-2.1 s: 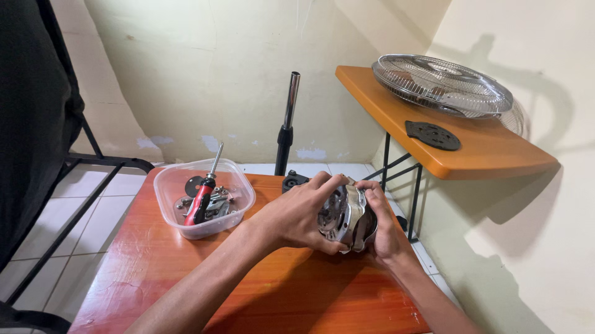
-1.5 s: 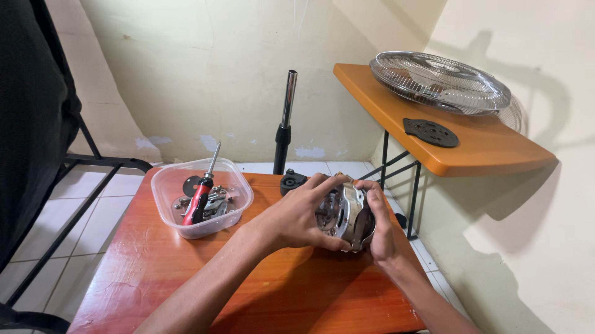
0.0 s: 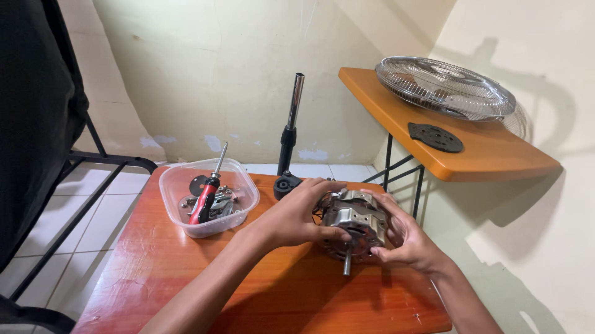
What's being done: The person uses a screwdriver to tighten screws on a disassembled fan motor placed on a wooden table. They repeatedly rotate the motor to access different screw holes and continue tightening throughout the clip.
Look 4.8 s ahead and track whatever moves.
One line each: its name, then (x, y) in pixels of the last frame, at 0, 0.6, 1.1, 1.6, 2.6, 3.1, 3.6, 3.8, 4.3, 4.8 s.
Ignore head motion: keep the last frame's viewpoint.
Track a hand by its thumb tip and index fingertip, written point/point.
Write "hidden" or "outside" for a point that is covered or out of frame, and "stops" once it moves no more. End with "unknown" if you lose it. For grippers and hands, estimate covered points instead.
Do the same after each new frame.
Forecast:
metal fan motor: (353, 225) (361, 228) (355, 221) (353, 217) (327, 200) (325, 200) (336, 211) (342, 217) (325, 226) (334, 224)
red and black screwdriver: (209, 189) (209, 189) (209, 189) (209, 189) (209, 189) (209, 189) (209, 189) (209, 189) (209, 189) (224, 181)
left hand: (346, 242)/(342, 186) (343, 233)/(358, 187) (348, 212)/(337, 186) (360, 230)/(344, 178) (328, 198)/(308, 168) (327, 199)/(305, 169) (346, 233)/(329, 174) (358, 259)/(329, 188) (308, 208)/(295, 190) (235, 192)/(216, 176)
right hand: (375, 254)/(366, 193) (356, 252)/(367, 187) (357, 255)/(375, 192) (363, 258)/(368, 181) (377, 222)/(372, 207) (382, 212)/(371, 208) (369, 223)/(364, 202) (373, 220)/(365, 191) (317, 208)/(308, 194) (250, 190)/(242, 186)

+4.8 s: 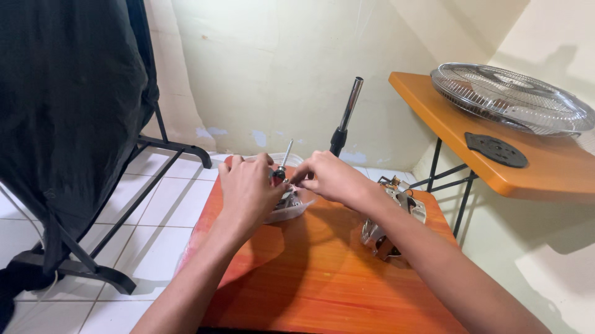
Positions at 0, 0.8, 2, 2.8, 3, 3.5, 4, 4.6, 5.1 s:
red and black screwdriver: (279, 173) (273, 155) (273, 151) (374, 174) (386, 178) (388, 178) (379, 184) (378, 211) (376, 210)
small metal screw: hidden hidden hidden (395, 174) (403, 174) (402, 176) (397, 183) (419, 229) (410, 231)
left hand: (285, 185)/(269, 168) (278, 155)/(270, 141) (279, 148)/(272, 135) (395, 186)/(387, 171) (401, 185)/(390, 175) (400, 184)/(388, 178) (389, 199)/(375, 197) (387, 230)/(377, 221) (385, 227)/(376, 216)
right hand: (301, 184)/(293, 180) (296, 194)/(288, 192) (292, 186)/(295, 181) (404, 179)/(392, 173) (416, 178)/(408, 172) (411, 181)/(406, 172) (408, 185)/(406, 177) (426, 239)/(424, 221) (417, 239)/(420, 223)

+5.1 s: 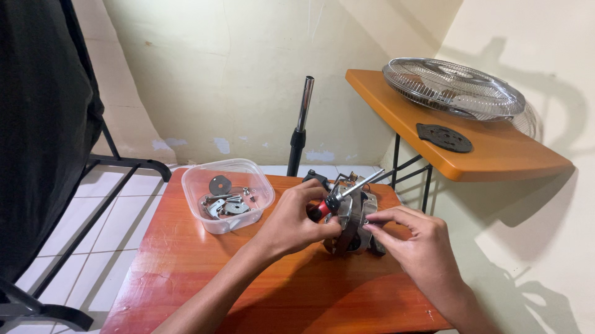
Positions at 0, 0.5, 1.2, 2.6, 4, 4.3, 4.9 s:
red and black screwdriver: (325, 207) (322, 207) (327, 212) (332, 213) (291, 213) (286, 215) (283, 214)
left hand: (338, 222)/(331, 213) (333, 219)/(327, 214) (339, 220)/(334, 209) (343, 222)/(337, 206) (302, 222)/(312, 207) (296, 225)/(305, 211) (295, 223)/(304, 209)

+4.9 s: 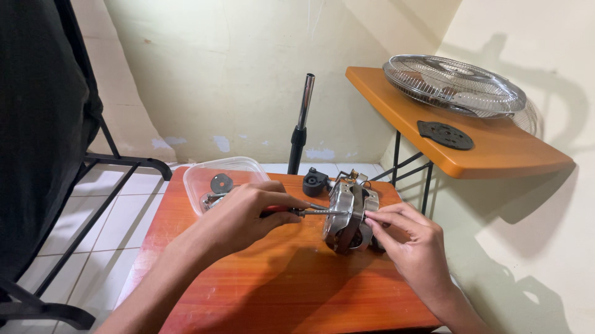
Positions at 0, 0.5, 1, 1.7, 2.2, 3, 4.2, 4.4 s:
red and black screwdriver: (284, 212) (284, 209) (279, 195) (285, 187) (284, 191) (284, 188) (283, 193) (281, 196)
left hand: (295, 221)/(304, 207) (298, 218)/(300, 199) (287, 199)/(284, 179) (284, 183)/(275, 163) (278, 188)/(271, 170) (276, 163)/(276, 151) (270, 185)/(266, 158) (277, 173)/(277, 161)

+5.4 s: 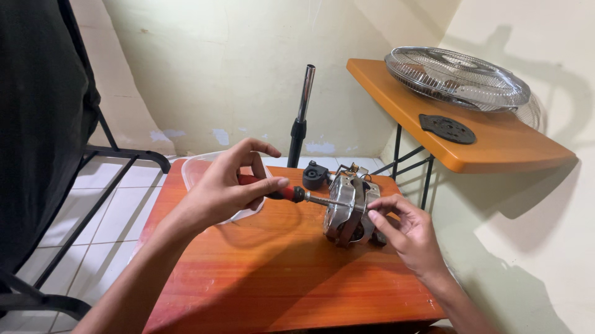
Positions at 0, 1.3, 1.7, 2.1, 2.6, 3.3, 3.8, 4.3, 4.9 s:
red and black screwdriver: (282, 190) (285, 192) (290, 200) (300, 213) (297, 212) (302, 215) (301, 218) (304, 223) (302, 216)
small metal screw: (359, 208) (360, 209) (363, 208) (368, 211) stops
left hand: (281, 182)/(277, 159) (294, 209)/(296, 193) (303, 214)/(300, 202) (313, 225)/(298, 212) (321, 226)/(315, 214) (309, 233)/(325, 210) (308, 229)/(314, 214) (329, 233)/(346, 213) (295, 224)/(347, 208)
right hand: (372, 216)/(370, 208) (370, 213)/(367, 177) (371, 212)/(364, 180) (376, 210)/(363, 180) (376, 212)/(363, 179) (375, 210)/(363, 181) (380, 204)/(363, 176) (382, 207)/(374, 171) (382, 207)/(376, 171)

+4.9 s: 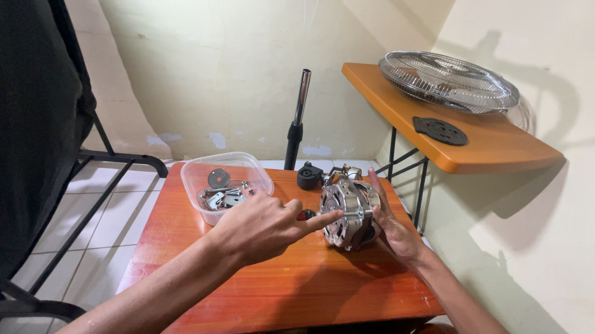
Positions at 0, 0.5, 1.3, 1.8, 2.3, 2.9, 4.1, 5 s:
metal fan motor: (350, 214) (351, 214) (347, 211) (347, 213) (347, 210) (348, 212) (361, 210) (364, 215)
red and black screwdriver: (299, 216) (304, 221) (301, 216) (302, 217) (304, 219) (303, 215) (327, 189) (329, 187)
left hand: (292, 224)/(344, 208) (315, 236)/(330, 215) (287, 229)/(342, 204) (318, 229)/(312, 202) (318, 229)/(339, 206) (308, 231)/(337, 204) (341, 197)/(340, 177) (344, 200)/(341, 190)
right hand: (378, 206)/(373, 172) (379, 203)/(372, 170) (376, 203)/(369, 170) (375, 203)/(367, 173) (376, 200)/(366, 171) (378, 201)/(370, 170) (377, 233)/(371, 177) (379, 232)/(370, 179)

